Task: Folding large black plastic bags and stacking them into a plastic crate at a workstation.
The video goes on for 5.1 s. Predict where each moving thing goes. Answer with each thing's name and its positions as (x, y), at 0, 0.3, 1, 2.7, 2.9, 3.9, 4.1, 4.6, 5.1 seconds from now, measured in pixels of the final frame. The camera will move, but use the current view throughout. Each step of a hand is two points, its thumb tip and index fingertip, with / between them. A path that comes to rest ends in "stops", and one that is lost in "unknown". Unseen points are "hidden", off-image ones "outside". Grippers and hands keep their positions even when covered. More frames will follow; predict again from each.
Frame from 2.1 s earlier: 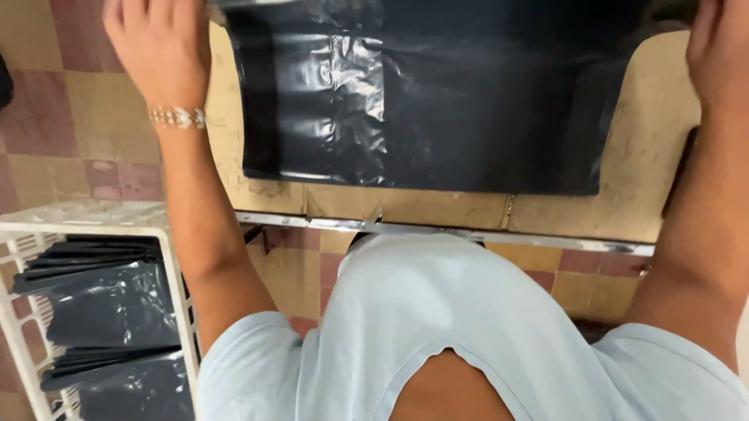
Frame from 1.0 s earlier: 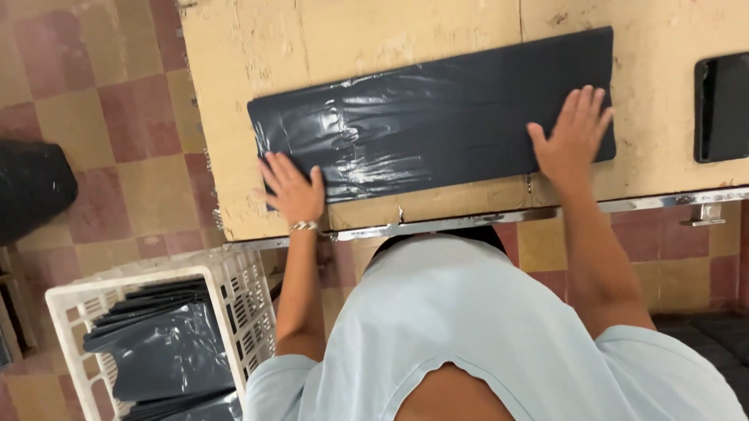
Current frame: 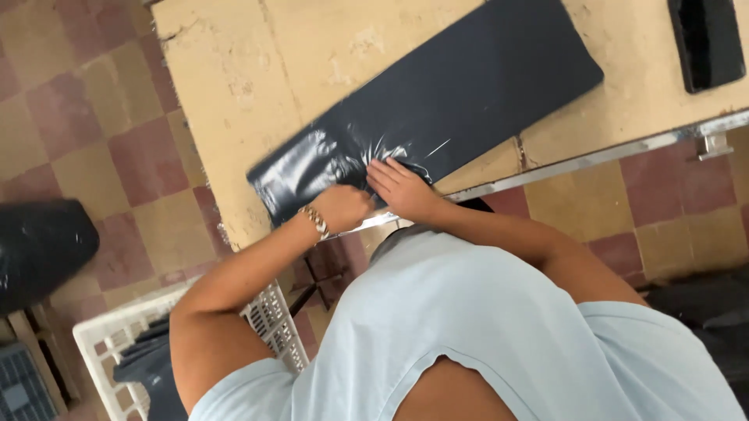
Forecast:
black plastic bag bundle: (431, 111) (460, 125) (502, 83) (205, 333) (215, 336) (194, 364) stops
left hand: (368, 209)/(363, 211) (409, 112)/(412, 131) (419, 89)/(408, 99) unknown
right hand: (375, 205)/(366, 179) (424, 199)/(419, 197) (497, 161)/(497, 158) (172, 326)/(168, 331) (183, 320)/(178, 323) (236, 382)/(195, 356) (241, 374)/(206, 348) (251, 315)/(241, 308) (457, 103)/(456, 99)

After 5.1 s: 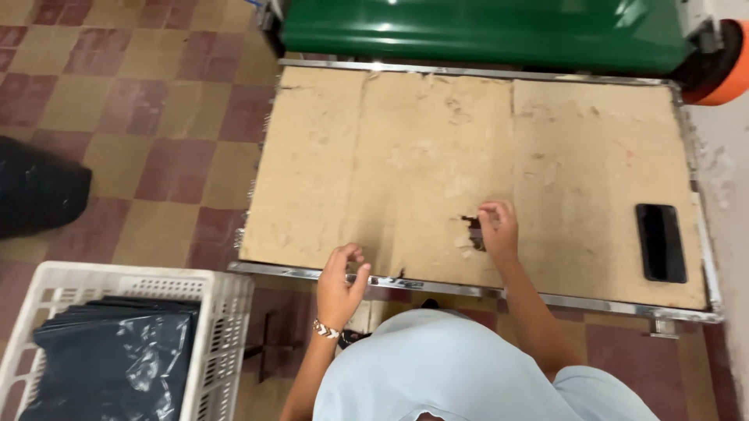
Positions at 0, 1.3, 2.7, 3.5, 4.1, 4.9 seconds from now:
black plastic bag bundle: hidden hidden (456, 177) (457, 283) (454, 279) (451, 277)
left hand: (367, 267)/(357, 247) (437, 76)/(436, 84) (404, 205)/(411, 207) (333, 309)/(330, 311) (304, 291)/(311, 285) (304, 315)/(315, 301)
right hand: (481, 211)/(481, 207) (531, 208)/(543, 199) (565, 193)/(537, 184) (586, 313)/(588, 315) (597, 324)/(576, 318) (599, 332)/(601, 333)

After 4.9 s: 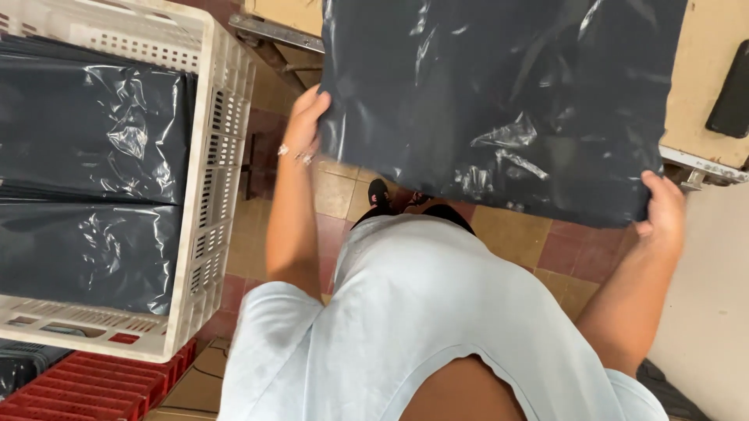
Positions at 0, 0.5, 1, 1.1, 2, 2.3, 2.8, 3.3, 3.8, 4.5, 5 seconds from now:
black plastic bag bundle: (497, 94) (505, 82) (498, 52) (495, 63) outside outside outside outside outside outside outside
left hand: (329, 96)/(339, 86) (332, 84)/(321, 70) (332, 83)/(332, 85) (313, 92)/(307, 100) outside outside outside outside/(312, 4) (460, 31)/outside outside outside
right hand: (641, 170)/(642, 172) (592, 178)/(603, 174) (599, 163)/(596, 165) (618, 184)/(616, 180) outside (652, 36)/(654, 51) (662, 57)/(669, 52) (651, 68)/(656, 73) (510, 38)/(522, 5) outside outside

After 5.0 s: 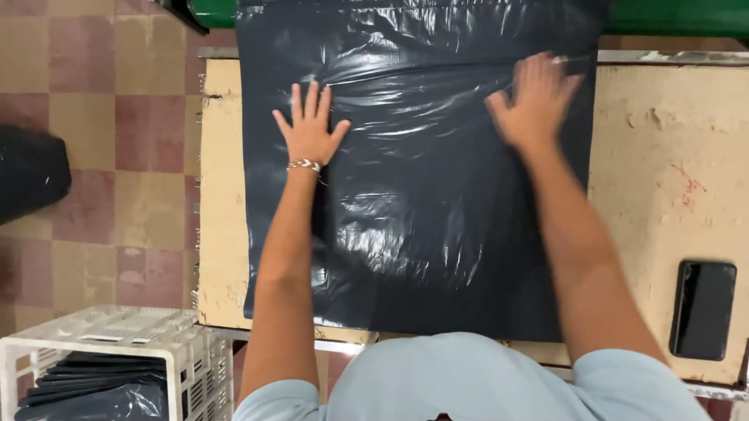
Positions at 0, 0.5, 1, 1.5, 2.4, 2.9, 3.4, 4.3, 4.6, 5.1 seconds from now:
black plastic bag bundle: (415, 164) (417, 168) (415, 208) (412, 217) (397, 249) (399, 266) (400, 268) (400, 258) (403, 268) (444, 308)
left hand: (356, 125)/(336, 90) (367, 127)/(356, 94) (275, 143)/(288, 141) (337, 123)/(329, 110) (221, 196)/(224, 194) (267, 322)/(270, 317) (296, 322)/(295, 304) (360, 256)/(341, 219) (312, 329)/(308, 289) (388, 353)/(379, 339)
right hand: (491, 98)/(524, 63) (571, 58)/(598, 51) (575, 147)/(569, 150) (482, 144)/(485, 127) (630, 206)/(638, 208) (554, 332)/(543, 329) (514, 329)/(506, 317) (436, 243)/(455, 214) (429, 296)/(462, 263) (366, 365)/(376, 361)

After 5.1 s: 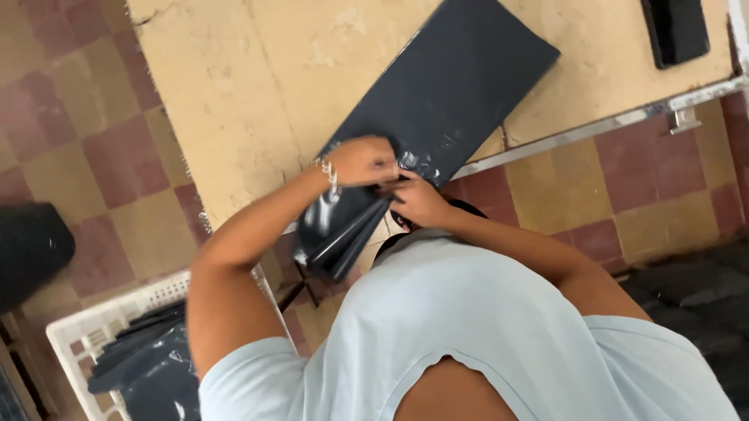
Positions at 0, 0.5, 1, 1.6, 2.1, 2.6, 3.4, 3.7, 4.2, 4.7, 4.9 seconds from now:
black plastic bag bundle: (435, 117) (469, 89) (464, 75) (457, 96) (193, 384) outside outside stops
left hand: (396, 168)/(385, 167) (381, 104)/(374, 111) (407, 60)/(390, 47) (441, 89)/(433, 80) outside outside outside outside outside (328, 323)/(308, 310) (391, 273)/(376, 256)
right hand: (384, 201)/(393, 198) (468, 156)/(458, 151) (506, 113)/(501, 113) (493, 108)/(487, 93) (230, 330)/(214, 315) unknown

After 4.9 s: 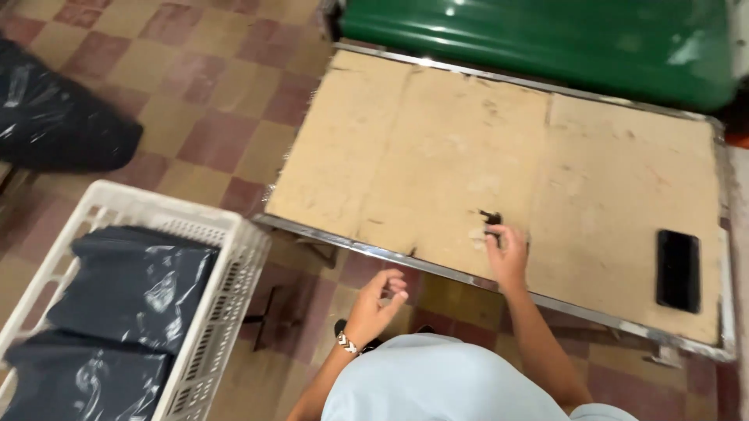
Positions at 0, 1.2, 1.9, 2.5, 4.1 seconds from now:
black plastic bag bundle: hidden hidden (477, 58) (458, 175) (452, 275)
left hand: (403, 296)/(400, 276) (471, 68)/(472, 79) (457, 59)/(460, 72) (407, 175)/(411, 185) (235, 227)/(229, 228)
right hand: (488, 235)/(490, 230) (542, 229)/(556, 222) (542, 228)/(554, 222) (592, 204)/(566, 195) unknown

